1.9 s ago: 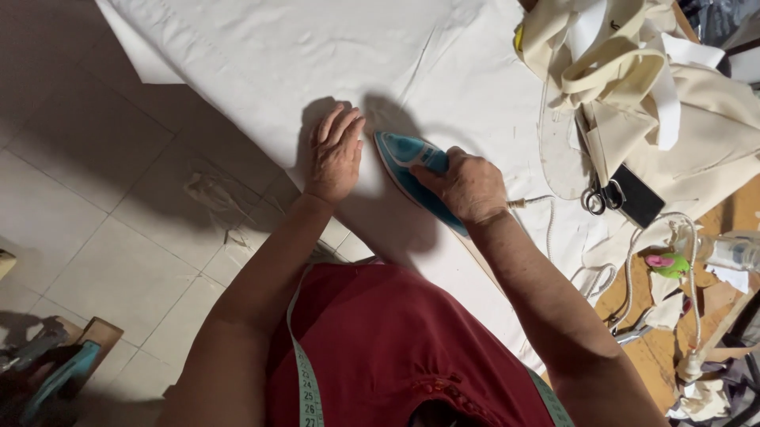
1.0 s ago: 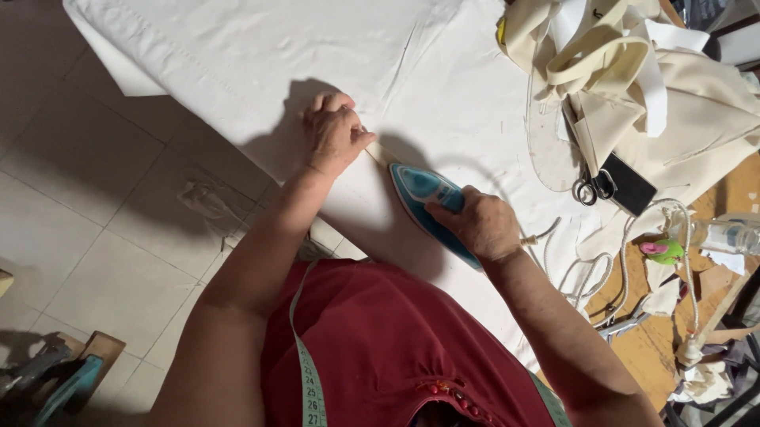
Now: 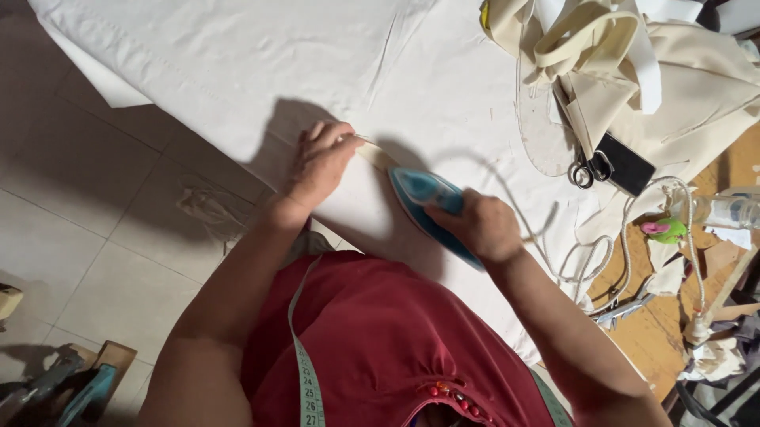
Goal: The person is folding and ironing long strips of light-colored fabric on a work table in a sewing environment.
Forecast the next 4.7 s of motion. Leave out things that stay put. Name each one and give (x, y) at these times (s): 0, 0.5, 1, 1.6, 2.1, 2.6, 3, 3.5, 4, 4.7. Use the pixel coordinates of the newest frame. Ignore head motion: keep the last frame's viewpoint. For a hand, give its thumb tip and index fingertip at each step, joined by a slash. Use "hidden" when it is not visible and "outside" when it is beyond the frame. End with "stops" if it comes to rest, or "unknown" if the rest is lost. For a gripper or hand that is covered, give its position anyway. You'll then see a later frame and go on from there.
teal and white clothes iron: (436, 211) (422, 197) (496, 210) (586, 223) (591, 222) (591, 222) (591, 222) (591, 222) (591, 222) (452, 232)
long cream fabric strip: (380, 158) (367, 146) (472, 245) (481, 261) (457, 226) (434, 219) (433, 219) (450, 221) (432, 210) (387, 170)
left hand: (353, 153)/(360, 143) (351, 159)/(353, 134) (412, 183)/(412, 177) (444, 228)/(445, 218) (343, 125)/(332, 116) (302, 112)/(289, 104) (358, 129)/(358, 120) (410, 255)/(435, 216) (380, 195)/(383, 165) (339, 165)/(347, 124)
right hand: (431, 214)/(465, 213) (416, 195)/(449, 194) (498, 201)/(517, 213) (572, 254)/(587, 243) (486, 299)/(517, 274) (516, 286)/(514, 283) (523, 279)/(526, 283) (455, 287)/(471, 245) (574, 244)/(609, 234) (453, 234)/(471, 213)

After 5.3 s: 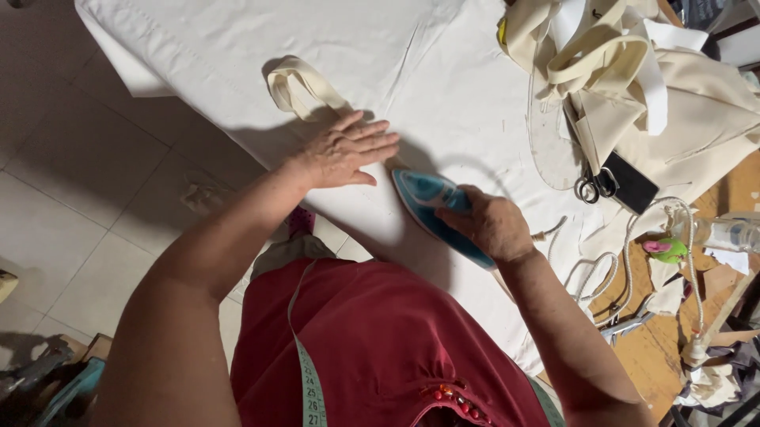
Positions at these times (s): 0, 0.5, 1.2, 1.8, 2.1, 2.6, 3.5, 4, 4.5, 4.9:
teal and white clothes iron: (441, 213) (454, 215) (449, 217) (439, 197) (420, 181) (414, 187) (427, 186) (371, 133) (441, 209) (423, 194)
long cream fabric strip: (392, 164) (401, 169) (397, 170) (378, 147) (363, 133) (357, 127) (367, 137) (438, 209) (378, 145) (365, 131)
left hand: (377, 184)/(399, 147) (376, 192)/(395, 155) (366, 189)/(386, 150) (351, 159)/(362, 115) (333, 145)/(344, 108) (334, 135)/(328, 113) (358, 138)/(356, 97) (314, 89)/(315, 55) (335, 113)/(333, 85) (336, 110)/(330, 86)
right hand: (441, 215)/(455, 193) (454, 215)/(470, 193) (453, 221)/(468, 195) (439, 196)/(457, 172) (416, 174)/(435, 157) (404, 180)/(423, 163) (421, 181)/(440, 160) (358, 117)/(391, 114) (438, 204)/(459, 198) (421, 189)/(440, 181)

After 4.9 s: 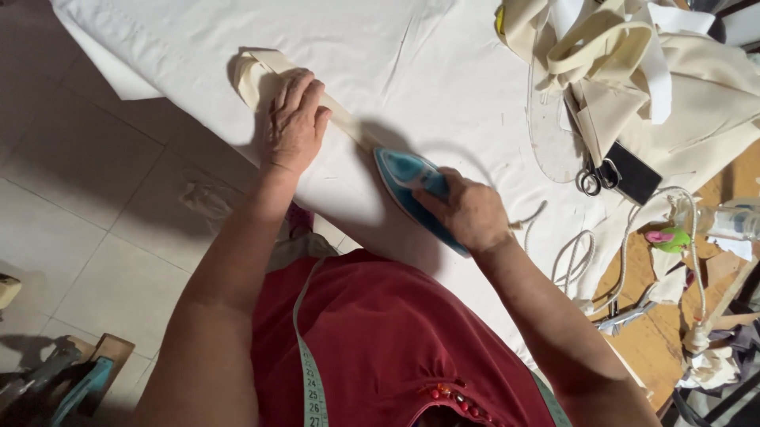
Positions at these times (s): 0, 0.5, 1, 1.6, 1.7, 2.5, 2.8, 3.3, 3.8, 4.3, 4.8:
teal and white clothes iron: (420, 196) (362, 139) (431, 190) (424, 207) (428, 215) (426, 196) (421, 190) (392, 165) (428, 195) (368, 151) (344, 131)
long cream fabric strip: (360, 133) (306, 90) (362, 141) (325, 108) (377, 157) (353, 127) (339, 114) (330, 112) (354, 129) (309, 95) (284, 76)
left hand: (329, 111)/(321, 87) (301, 98)/(293, 67) (306, 98)/(309, 83) (364, 163)/(374, 145) (366, 172)/(373, 148) (362, 172)/(364, 150) (363, 165)/(360, 147) (318, 113)/(317, 89) (293, 77)/(280, 64) (285, 74)/(267, 62) (253, 59)/(237, 45)
right hand: (417, 192)/(437, 182) (349, 125)/(382, 120) (428, 181)/(451, 181) (418, 207)/(438, 181) (424, 215)/(442, 191) (420, 195)/(440, 171) (412, 188)/(434, 166) (383, 160)/(406, 142) (427, 197)/(438, 175) (359, 146)/(384, 126) (335, 126)/(364, 112)

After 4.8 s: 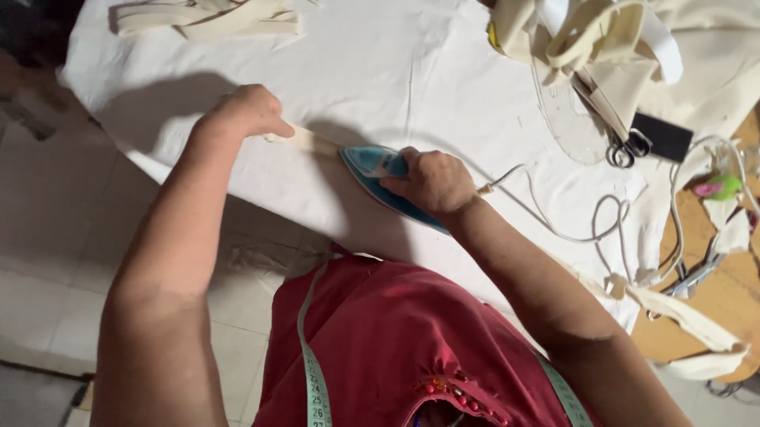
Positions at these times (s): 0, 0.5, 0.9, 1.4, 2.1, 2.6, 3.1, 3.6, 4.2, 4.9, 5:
teal and white clothes iron: (392, 181) (535, 165) (583, 151) (585, 166) (585, 166) (585, 166) (585, 166) (538, 239) (484, 231) (438, 203) (439, 203)
long cream fabric strip: (321, 144) (402, 184) (411, 192) (453, 217) (468, 218) (457, 214) (447, 205) (413, 188) (399, 179) (373, 163) (372, 162)
left hand: (293, 138)/(275, 129) (237, 106)/(229, 94) (308, 114)/(296, 86) (385, 175)/(373, 158) (386, 183)/(383, 170) (372, 167)/(362, 152) (343, 154)/(335, 149) (346, 138)/(342, 157) (356, 149)/(345, 165) (355, 152)/(350, 165) (359, 156)/(351, 167)
right hand: (387, 182)/(406, 161) (544, 167)/(549, 169) (593, 187)/(598, 171) (570, 261)/(601, 238) (588, 284)/(588, 280) (579, 272)/(585, 258) (576, 235)/(628, 210) (547, 251)/(563, 241) (483, 233)/(508, 227) (432, 202)/(458, 192) (431, 204)/(457, 194)

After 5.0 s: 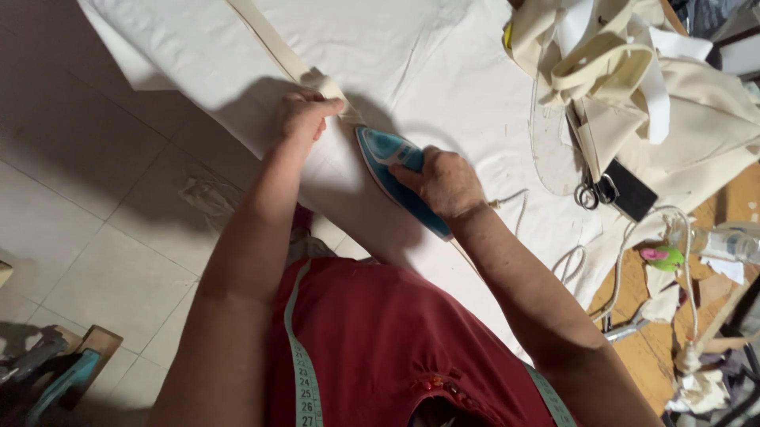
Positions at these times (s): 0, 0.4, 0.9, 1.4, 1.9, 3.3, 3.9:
teal and white clothes iron: (404, 177) (409, 189) (387, 155) (373, 132) (450, 234) (528, 248) (424, 196)
long cream fabric strip: (351, 116) (354, 126) (331, 100) (429, 216) (374, 142) (379, 141) (360, 108)
left hand: (340, 104)/(329, 114) (337, 101)/(331, 111) (322, 85)/(328, 99) (304, 79)/(322, 98) (329, 86)/(322, 90) (313, 38)/(293, 49) (290, 11)/(279, 11)
right hand: (393, 169)/(424, 170) (396, 177)/(428, 178) (371, 140)/(404, 149) (354, 107)/(392, 115) (443, 235)/(469, 237) (524, 245)/(548, 254) (416, 204)/(447, 214)

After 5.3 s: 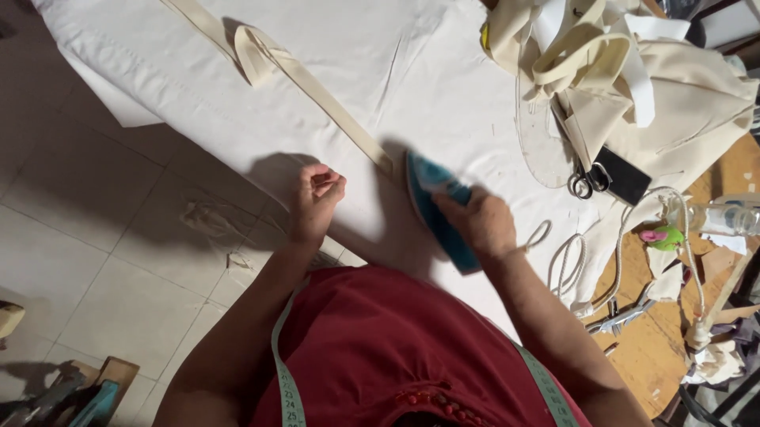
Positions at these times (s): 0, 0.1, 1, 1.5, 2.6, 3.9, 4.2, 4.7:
teal and white clothes iron: (443, 208) (449, 194) (559, 202) (560, 203) (560, 203) (473, 263) (429, 220) (454, 246)
long cream fabric strip: (350, 127) (350, 127) (350, 127) (430, 211) (415, 206) (372, 166) (356, 146) (368, 159)
left hand: (343, 181)/(326, 169) (353, 188)/(335, 176) (412, 201)/(401, 195) (390, 173)/(398, 153) (339, 130)/(338, 123) (340, 121)/(330, 136) (340, 119)/(334, 129) (350, 124)/(345, 130)
right hand: (440, 198)/(467, 206) (446, 177)/(474, 186) (555, 235)/(563, 227) (546, 324)/(555, 316) (570, 374)/(569, 357) (470, 272)/(498, 268) (425, 224)/(456, 215) (447, 247)/(480, 245)

